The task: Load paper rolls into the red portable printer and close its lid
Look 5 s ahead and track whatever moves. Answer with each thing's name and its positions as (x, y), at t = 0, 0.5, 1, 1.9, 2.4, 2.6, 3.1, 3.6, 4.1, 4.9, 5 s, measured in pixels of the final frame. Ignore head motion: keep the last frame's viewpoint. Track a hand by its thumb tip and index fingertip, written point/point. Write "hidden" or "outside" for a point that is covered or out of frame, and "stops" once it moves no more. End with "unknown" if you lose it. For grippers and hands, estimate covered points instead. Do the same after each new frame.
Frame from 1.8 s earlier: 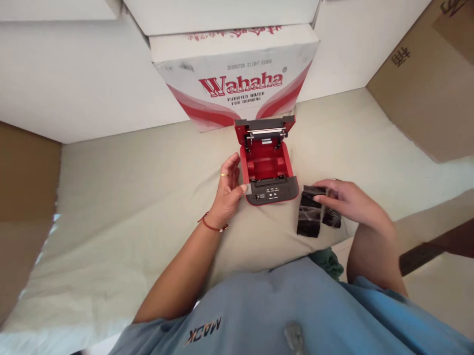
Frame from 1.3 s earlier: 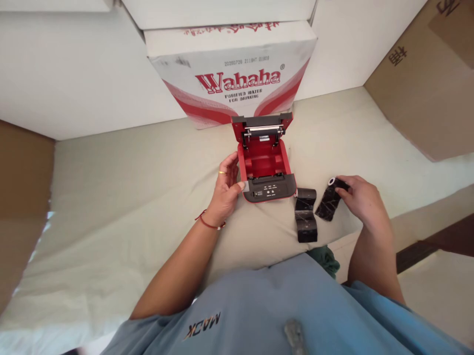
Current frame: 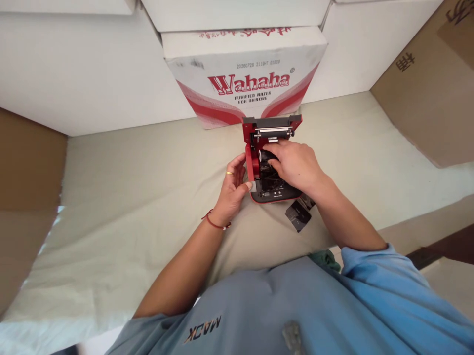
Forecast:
black paper roll with white core: (269, 161) (269, 168) (269, 168) (269, 168) (269, 168) (269, 168) (269, 168) (268, 169) (337, 166) (338, 187) (338, 187)
left hand: (253, 185)/(245, 156) (253, 184)/(245, 157) (268, 209)/(280, 200) (262, 205)/(267, 191) (248, 186)/(256, 175) (252, 186)/(241, 161) (254, 188)/(232, 152) (253, 187)/(238, 155) (253, 187)/(240, 155) (253, 187)/(245, 158) (254, 187)/(245, 158)
right hand: (271, 159)/(260, 151) (278, 185)/(266, 181) (295, 193)/(282, 184) (285, 181)/(277, 174) (288, 183)/(278, 173) (288, 190)/(276, 181) (287, 205)/(276, 198) (274, 160)/(270, 164) (337, 168)/(336, 159) (303, 193)/(302, 184) (304, 196)/(303, 192)

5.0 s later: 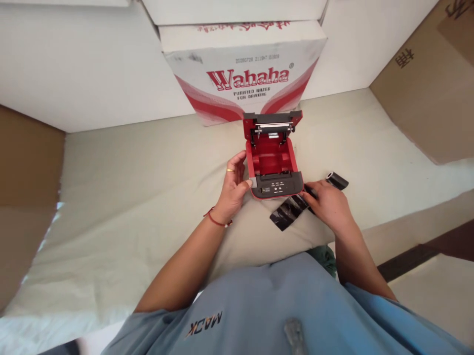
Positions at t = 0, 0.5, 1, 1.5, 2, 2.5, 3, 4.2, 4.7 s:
black paper roll with white core: (298, 203) (279, 161) (268, 156) (269, 160) stops
left hand: (253, 183)/(244, 154) (253, 182)/(245, 155) (254, 182)/(245, 154) (253, 182)/(245, 155) (263, 198)/(267, 182) (266, 197)/(275, 193) (252, 190)/(252, 165) (257, 183)/(236, 143) (255, 184)/(238, 145)
right hand: (303, 193)/(303, 189) (281, 162)/(272, 153) (268, 157)/(264, 149) (270, 157)/(262, 155) (294, 197)/(283, 189) (297, 122)/(285, 99) (287, 178)/(274, 166) (283, 180)/(274, 183) (274, 159)/(269, 160)

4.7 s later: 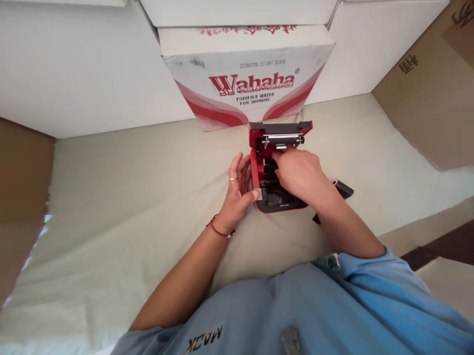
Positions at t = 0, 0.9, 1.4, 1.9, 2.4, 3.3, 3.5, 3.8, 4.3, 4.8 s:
black paper roll with white core: (342, 190) (334, 197) (343, 218) (273, 172) stops
black paper roll with white core: (272, 172) (298, 223) stops
left hand: (259, 195)/(241, 153) (258, 195)/(248, 157) (259, 194)/(250, 157) (260, 191)/(250, 158) (262, 207)/(261, 181) (262, 210)/(261, 182) (253, 197)/(257, 172) (260, 196)/(239, 161) (263, 197)/(239, 153) (262, 197)/(245, 155)
right hand: (279, 167)/(273, 167) (337, 188)/(334, 180) (349, 225)/(329, 215) (276, 168)/(267, 162) (289, 160)/(279, 158) (284, 197)/(279, 172) (284, 197)/(277, 173) (287, 203)/(276, 185) (298, 204)/(284, 199) (278, 165)/(275, 171)

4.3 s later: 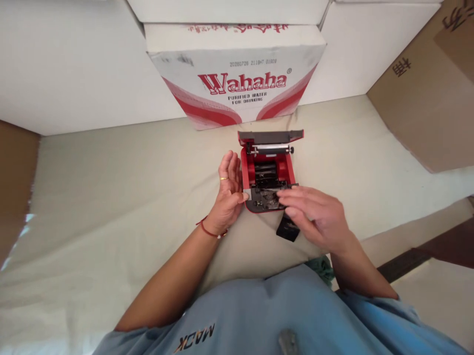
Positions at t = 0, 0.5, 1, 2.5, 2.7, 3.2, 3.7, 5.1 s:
black paper roll with white core: (266, 174) (264, 173) (335, 187) (329, 193) stops
black paper roll with white core: (288, 227) (288, 227) (288, 227) (288, 227) (288, 227) hidden hidden (315, 192)
left hand: (252, 198)/(230, 153) (251, 198)/(236, 155) (251, 197)/(238, 156) (252, 203)/(244, 173) (265, 220)/(270, 202) (257, 214)/(256, 187) (248, 191)/(232, 161) (250, 191)/(242, 155)
right hand: (286, 206)/(273, 200) (270, 166)/(267, 171) (336, 185)/(333, 181) (283, 155)/(275, 150) (310, 130)/(308, 102) (282, 187)/(270, 173) (281, 200)/(270, 183) (325, 196)/(324, 184)

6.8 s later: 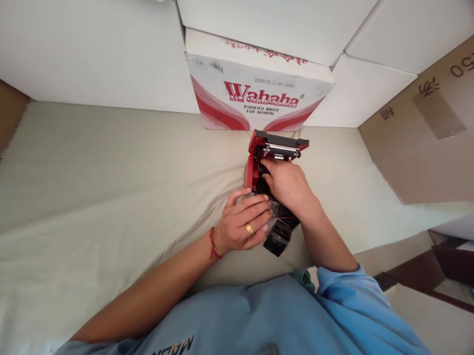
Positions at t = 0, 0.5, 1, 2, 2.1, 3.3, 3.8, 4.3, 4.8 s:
black paper roll with white core: (265, 177) (267, 183) hidden hidden hidden (317, 190) (306, 226) stops
black paper roll with white core: (281, 234) (281, 234) (281, 234) (281, 234) (281, 234) (281, 234) (281, 234) (300, 204) (264, 178)
left hand: (263, 225)/(278, 218) (265, 224)/(278, 221) (263, 222)/(277, 219) (242, 201)/(252, 201) (244, 200)/(251, 204) (245, 195)/(247, 184) (222, 172)/(237, 181) (225, 181)/(236, 182) (262, 224)/(271, 217)
right hand: (268, 175)/(259, 170) (296, 150)/(288, 138) (278, 201)/(275, 183) (282, 226)/(274, 215) (282, 225)/(273, 216) (315, 193)/(313, 182) (299, 206)/(296, 200) (304, 211)/(296, 199) (268, 175)/(261, 169)

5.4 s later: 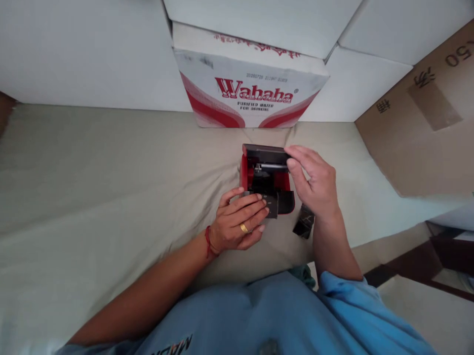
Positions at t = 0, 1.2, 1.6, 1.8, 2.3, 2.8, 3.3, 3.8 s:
black paper roll with white core: (304, 221) (304, 221) (304, 221) (304, 221) (304, 221) (304, 221) (326, 210) (277, 201)
black paper roll with white core: (263, 182) (263, 182) (263, 182) (263, 180) (262, 177) (289, 221) stops
left hand: (262, 226)/(270, 216) (246, 198)/(225, 156) (239, 189)/(235, 168) (225, 176)/(233, 182) (236, 180)/(238, 185) stops
right hand: (286, 163)/(277, 152) (284, 221)/(273, 213) (309, 192)/(292, 193) (272, 173)/(264, 174) (271, 180)/(267, 174) (298, 197)/(295, 194) (324, 208)/(320, 199) (276, 190)/(266, 181)

